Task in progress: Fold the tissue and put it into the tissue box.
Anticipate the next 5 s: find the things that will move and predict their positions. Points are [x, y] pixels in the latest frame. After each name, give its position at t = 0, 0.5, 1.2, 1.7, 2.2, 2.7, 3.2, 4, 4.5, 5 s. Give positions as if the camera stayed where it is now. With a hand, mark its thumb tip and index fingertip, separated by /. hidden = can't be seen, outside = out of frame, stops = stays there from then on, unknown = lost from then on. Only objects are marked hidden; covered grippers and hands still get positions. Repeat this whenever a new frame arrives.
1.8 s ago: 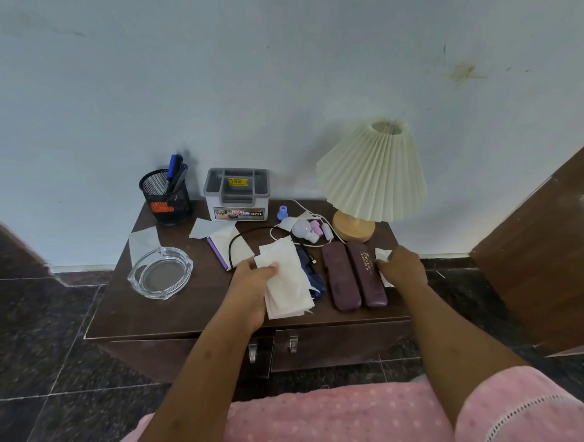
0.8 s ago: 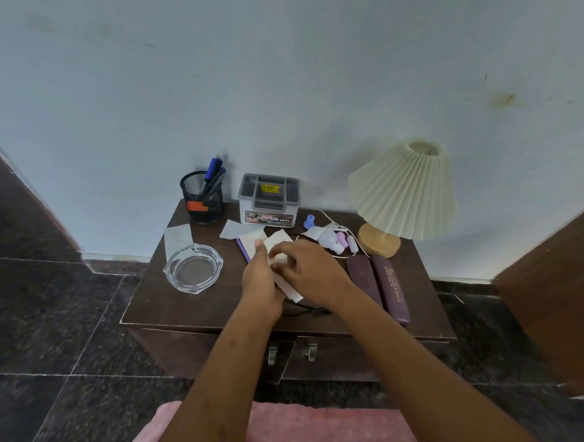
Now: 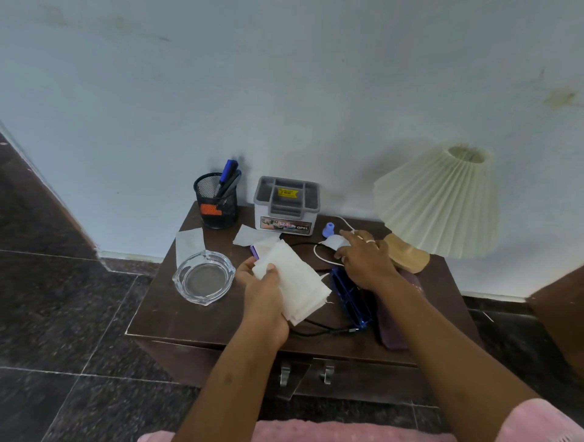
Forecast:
stack of white tissues: [295, 280] [300, 281] [282, 274] [293, 269] [282, 266] [266, 251] [268, 247] [171, 244] [151, 250] [215, 241]
single white tissue: [190, 245] [190, 245] [190, 245] [190, 245] [190, 245] [190, 245] [190, 245] [189, 237] [189, 232] [249, 220]
left hand: [271, 266]/[258, 256] [273, 269]/[290, 251] [272, 266]/[273, 235] [250, 236]/[257, 233] [271, 253]/[239, 229] [272, 253]/[239, 230] [276, 257]/[241, 235] [193, 256]/[166, 249] [170, 262]/[146, 253] [218, 258]/[208, 241]
right hand: [346, 258]/[332, 255] [350, 243]/[341, 222] [284, 253]/[261, 227] [302, 211]/[297, 196] [284, 238]/[286, 229] [288, 240]/[270, 245] [291, 240]/[288, 231] [213, 248]/[200, 233] [196, 253]/[195, 245] [262, 215]/[253, 204]

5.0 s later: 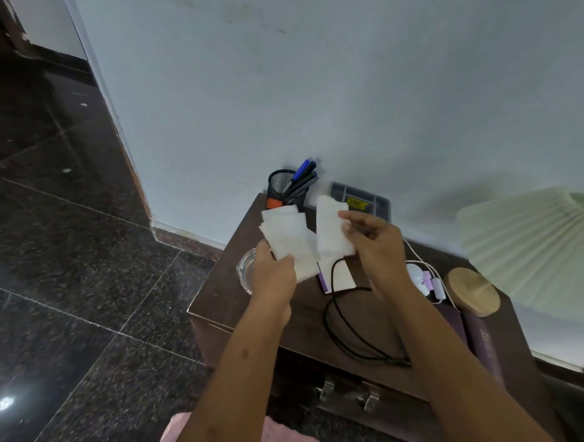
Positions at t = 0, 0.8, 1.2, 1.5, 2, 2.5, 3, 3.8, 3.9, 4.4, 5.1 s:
stack of white tissues: [289, 241] [344, 261] [347, 263] [344, 261] [347, 261] [363, 253] [375, 186] [360, 205] stops
single white tissue: [333, 227] [353, 266] hidden hidden hidden hidden hidden hidden hidden hidden hidden
left hand: [289, 257]/[283, 239] [323, 252]/[338, 249] [334, 253]/[344, 246] [337, 252]/[342, 246] [342, 257]/[344, 240] [355, 266]/[359, 247] [355, 190]/[362, 179] [349, 207]/[355, 198] [351, 207]/[356, 197] [351, 196]/[357, 189] [342, 221]/[347, 189]
right hand: [343, 224]/[339, 212] [359, 267]/[361, 243] [348, 263]/[356, 231] [349, 265]/[359, 234] [353, 275]/[349, 253] [364, 280]/[359, 242] [376, 197]/[374, 186] [362, 213]/[362, 206] [361, 211]/[363, 205] [369, 202]/[364, 198] [381, 221]/[396, 192]

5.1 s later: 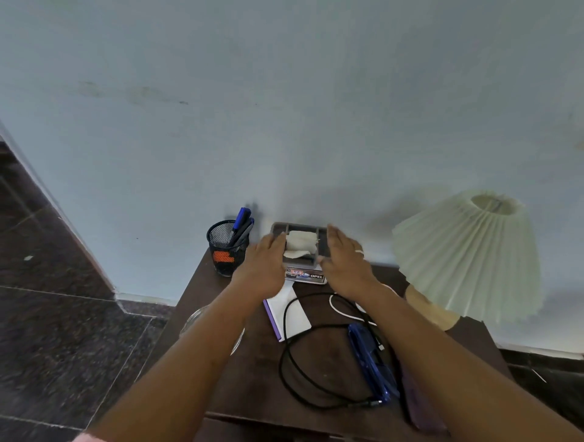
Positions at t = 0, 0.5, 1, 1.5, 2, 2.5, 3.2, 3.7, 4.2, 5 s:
single white tissue: [265, 285] [265, 285] [265, 285] [268, 282] [273, 269] [301, 253] [304, 236] stops
left hand: [281, 262]/[281, 229] [281, 360]/[270, 329] [280, 356]/[271, 333] [251, 336]/[249, 314] [267, 332]/[262, 303] [286, 336]/[280, 301] [294, 343]/[291, 309] [294, 343]/[290, 308] [299, 347]/[295, 310] [304, 352]/[298, 312]
right hand: [319, 254]/[329, 222] [304, 337]/[302, 304] [287, 350]/[283, 322] [250, 308]/[255, 287] [276, 272]/[273, 256] [298, 252]/[298, 246] [310, 237]/[303, 231] [302, 243]/[299, 231] [304, 246]/[300, 240] [307, 240]/[305, 238]

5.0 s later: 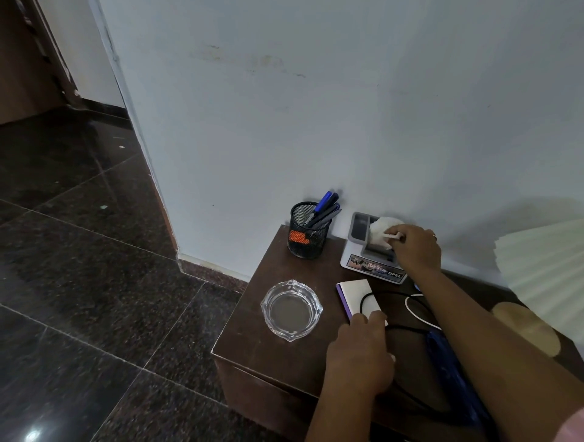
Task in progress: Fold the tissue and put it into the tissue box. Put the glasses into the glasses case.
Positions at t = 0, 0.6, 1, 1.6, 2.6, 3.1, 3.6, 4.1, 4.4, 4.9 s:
maroon glasses case: [530, 405] [530, 405] [530, 405] [530, 405] [530, 405] [530, 405] [525, 409] [535, 416] [547, 422] [414, 373]
left hand: [394, 350]/[386, 309] [395, 353]/[388, 311] [393, 353]/[384, 312] [386, 354]/[376, 309] [355, 354]/[345, 325] [384, 379]/[380, 346] [419, 394]/[419, 357] [463, 415]/[469, 382] outside/[525, 398] [407, 376]/[404, 370]
right hand: [391, 236]/[388, 233] [389, 241]/[390, 236] [386, 237]/[400, 217] [406, 239]/[405, 208] [374, 308]/[375, 293] [461, 356]/[457, 337] [504, 386]/[532, 351] [530, 395]/[529, 383] [524, 373]/[515, 345] [489, 370]/[472, 359]

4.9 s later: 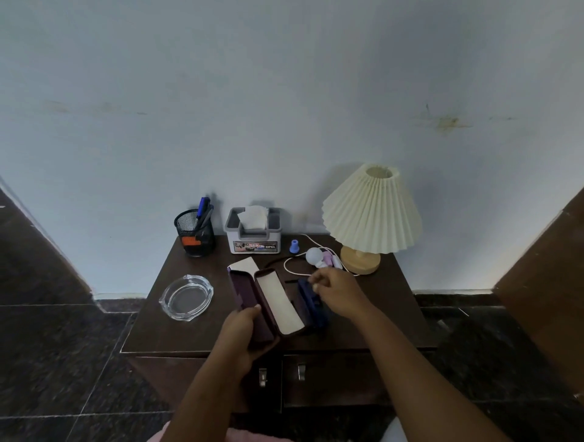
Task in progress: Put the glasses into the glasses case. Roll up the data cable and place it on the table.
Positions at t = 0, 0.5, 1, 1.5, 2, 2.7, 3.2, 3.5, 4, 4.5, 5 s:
maroon glasses case: [266, 303] [270, 297] [272, 291] [271, 285] [277, 283] [275, 284] [311, 277] [374, 296] [386, 300] stops
blue glasses: [312, 303] [305, 293] [285, 286] [285, 284] [287, 282] hidden hidden hidden hidden hidden hidden
black data cable: [283, 261] [283, 261] [283, 261] [283, 261] [283, 261] [283, 261] [283, 261] [283, 261] [283, 261] [283, 261] [275, 293]
left hand: [263, 307]/[263, 305] [264, 291]/[267, 292] [267, 280]/[274, 287] [260, 279]/[267, 279] [268, 268]/[271, 265] [273, 283]/[263, 263] [296, 296]/[297, 276] [313, 305]/[317, 291] [315, 306]/[317, 296] [312, 306]/[315, 298] [306, 301]/[307, 293]
right hand: [316, 285]/[308, 283] [309, 301]/[313, 294] [278, 287]/[288, 290] [282, 264]/[282, 266] [288, 261]/[275, 268] [271, 278]/[267, 272] [301, 269]/[301, 275] [357, 291]/[368, 294] [369, 288]/[394, 286] [303, 300]/[307, 277] [309, 301]/[318, 276]

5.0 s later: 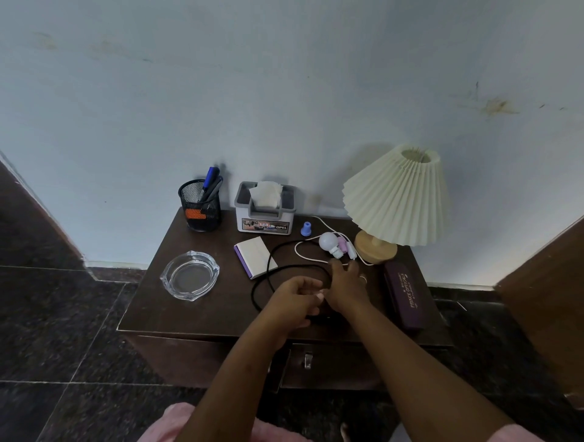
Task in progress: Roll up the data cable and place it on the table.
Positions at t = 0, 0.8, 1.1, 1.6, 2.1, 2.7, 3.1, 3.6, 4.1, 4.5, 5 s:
black data cable: [286, 278] [320, 302] hidden hidden hidden [211, 337] hidden [218, 319] hidden hidden [192, 297]
left hand: [324, 291]/[327, 282] [296, 271]/[299, 252] [304, 267]/[314, 268] [317, 329]/[326, 285] [290, 281]/[295, 299] [234, 246]/[252, 240] [303, 278]/[326, 288] [243, 236]/[264, 225] [293, 277]/[308, 285] [281, 259]/[316, 257] [242, 240]/[252, 229]
right hand: [321, 289]/[331, 262] [341, 259]/[329, 250] [364, 257]/[349, 251] [304, 317]/[299, 275] [318, 266]/[314, 278] [250, 297]/[247, 299] [313, 253]/[316, 257] [259, 289]/[259, 312] [304, 258]/[309, 267] [302, 252]/[300, 275] [259, 301]/[265, 320]

